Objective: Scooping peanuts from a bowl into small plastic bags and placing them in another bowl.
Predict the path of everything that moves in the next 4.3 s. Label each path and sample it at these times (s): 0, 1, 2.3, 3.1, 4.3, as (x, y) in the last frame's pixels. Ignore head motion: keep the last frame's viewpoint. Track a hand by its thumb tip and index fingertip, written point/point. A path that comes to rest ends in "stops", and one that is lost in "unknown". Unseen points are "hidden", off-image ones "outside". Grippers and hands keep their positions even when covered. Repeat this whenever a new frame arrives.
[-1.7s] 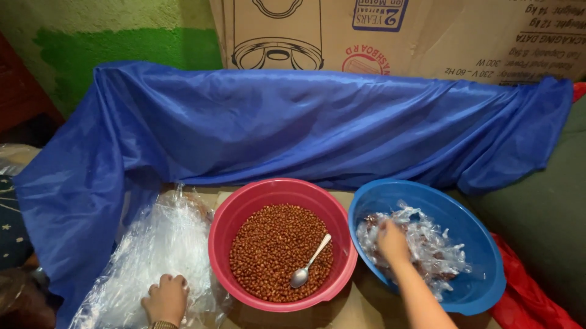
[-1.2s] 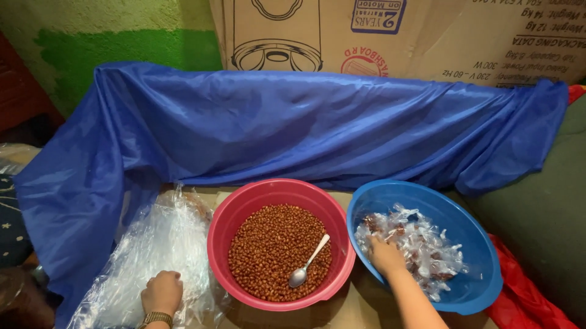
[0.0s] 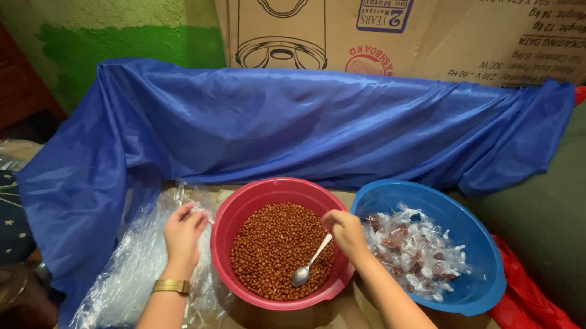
metal spoon: (310, 262) (310, 262) (313, 280) (304, 265) (316, 218)
small clear plastic bag: (194, 218) (307, 229) (267, 247) (261, 250) (287, 253)
left hand: (204, 212)/(194, 204) (271, 261)/(274, 255) (284, 230)/(279, 227) (268, 227)/(266, 227) (289, 229)/(292, 214)
right hand: (339, 224)/(319, 223) (329, 194)/(323, 198) (318, 264)/(315, 264) (311, 260)/(307, 260) (331, 213)/(333, 212)

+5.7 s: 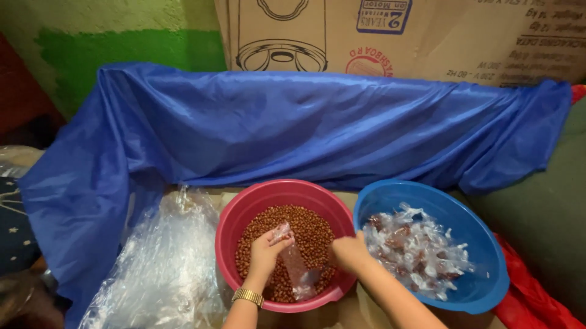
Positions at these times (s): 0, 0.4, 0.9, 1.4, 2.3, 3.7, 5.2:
metal spoon: (320, 268) (311, 268) (311, 268) (311, 268) (307, 270) (325, 208) (310, 272)
small clear plastic bag: (293, 260) (295, 261) (293, 266) (292, 255) (275, 242) (281, 240) (289, 237)
left hand: (292, 241)/(289, 226) (296, 241)/(295, 227) (296, 241)/(302, 226) (296, 233)/(296, 231) (276, 227)/(278, 226) (287, 224)/(286, 218) (286, 222)/(283, 209)
right hand: (337, 255)/(340, 263) (305, 226)/(302, 224) (295, 226)/(299, 227) (306, 223)/(304, 223) (323, 263)/(311, 258) (342, 200)/(342, 198) (332, 265)/(333, 271)

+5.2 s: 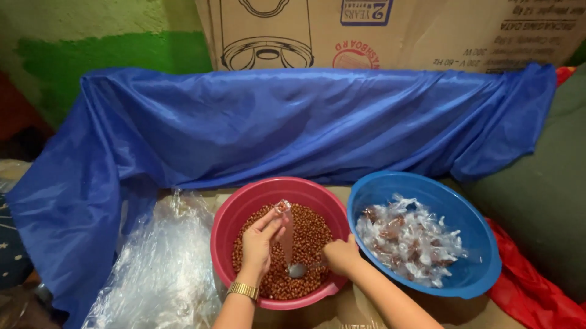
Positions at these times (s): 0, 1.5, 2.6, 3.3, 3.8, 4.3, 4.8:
small clear plastic bag: (286, 234) (304, 200) (309, 178) (295, 222) (284, 196) (303, 193) (301, 208)
left hand: (281, 219)/(278, 207) (296, 205)/(304, 216) (300, 181)/(304, 180) (291, 209)/(295, 202) (288, 199)/(291, 200) (305, 196)/(304, 193) (309, 195)/(306, 196)
right hand: (330, 260)/(331, 266) (333, 173)/(330, 172) (292, 209)/(283, 213) (294, 204)/(299, 206) (287, 208)/(290, 205) (305, 198)/(310, 198) (309, 198)/(310, 197)

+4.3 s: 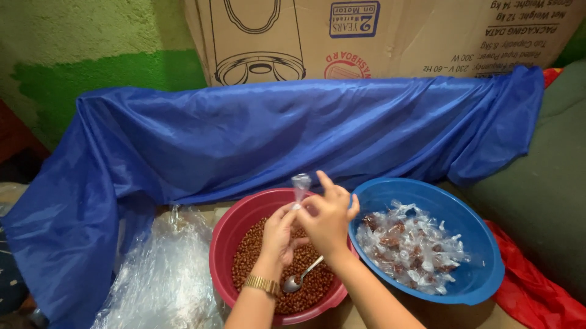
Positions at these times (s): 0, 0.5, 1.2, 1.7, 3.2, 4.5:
small clear plastic bag: (299, 203) (298, 217) (301, 220) (310, 214) hidden hidden
small clear plastic bag: hidden hidden hidden hidden (218, 244) (294, 237)
left hand: (301, 206)/(300, 202) (305, 205)/(303, 206) (303, 206)/(303, 208) (301, 227)/(295, 217) (205, 231)/(200, 218) (282, 239)/(273, 224)
right hand: (301, 208)/(306, 208) (306, 208)/(307, 206) (303, 206)/(301, 202) (318, 200)/(316, 198) (296, 235)/(316, 248) (300, 215)/(295, 215)

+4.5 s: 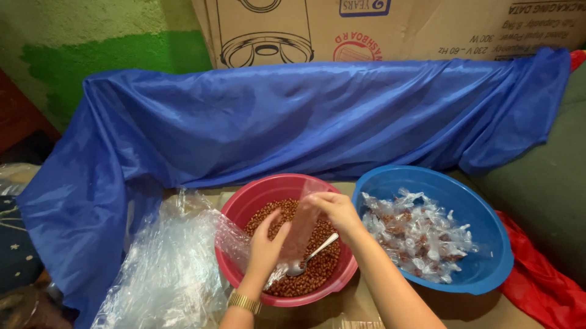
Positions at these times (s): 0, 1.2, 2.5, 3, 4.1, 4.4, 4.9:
metal spoon: (309, 258) (313, 240) (329, 194) (327, 192) (339, 188) (343, 189) (345, 187)
small clear plastic bag: (301, 222) (278, 210) (280, 200) (291, 202) (310, 196) (312, 197) (319, 193)
left hand: (289, 224)/(280, 209) (276, 199)/(276, 195) (280, 203)/(276, 200) (294, 202)/(290, 201) (310, 200)/(306, 199) (314, 199)/(309, 200) (318, 199)/(316, 198)
right hand: (308, 200)/(303, 201) (328, 229)/(322, 233) (355, 187)/(347, 186) (353, 180)/(345, 180) (367, 179)/(359, 178) (370, 178)/(363, 177) (374, 175)/(367, 174)

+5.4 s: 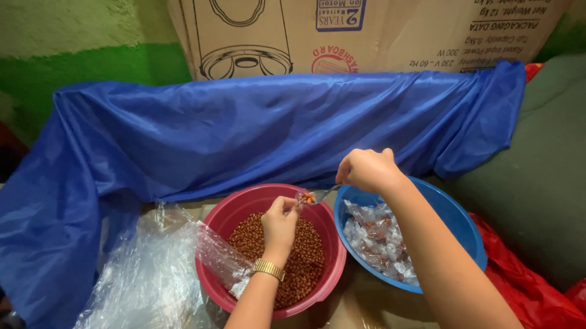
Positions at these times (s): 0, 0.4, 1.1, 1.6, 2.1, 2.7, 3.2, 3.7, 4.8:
metal spoon: (322, 194) (316, 196) (308, 195) (304, 186) (324, 189) (313, 246) (315, 250) (317, 259) (301, 271)
small clear plastic bag: (299, 205) (291, 212) (293, 217) (293, 215) (286, 214) (275, 207) (265, 200) (266, 207) (278, 248)
left hand: (298, 208)/(298, 204) (287, 211)/(289, 198) (295, 211)/(291, 202) (297, 205)/(292, 195) (290, 204)/(283, 194) (279, 196)/(272, 186) (267, 189)/(260, 179) (270, 188)/(263, 177) (273, 221)/(273, 208)
right hand: (348, 179)/(341, 183) (336, 182)/(329, 184) (327, 177)/(325, 182) (331, 177)/(323, 179) (354, 178)/(347, 189) (328, 232)/(328, 229) (328, 237)/(328, 233) (331, 247)/(321, 248) (272, 221)/(278, 211)

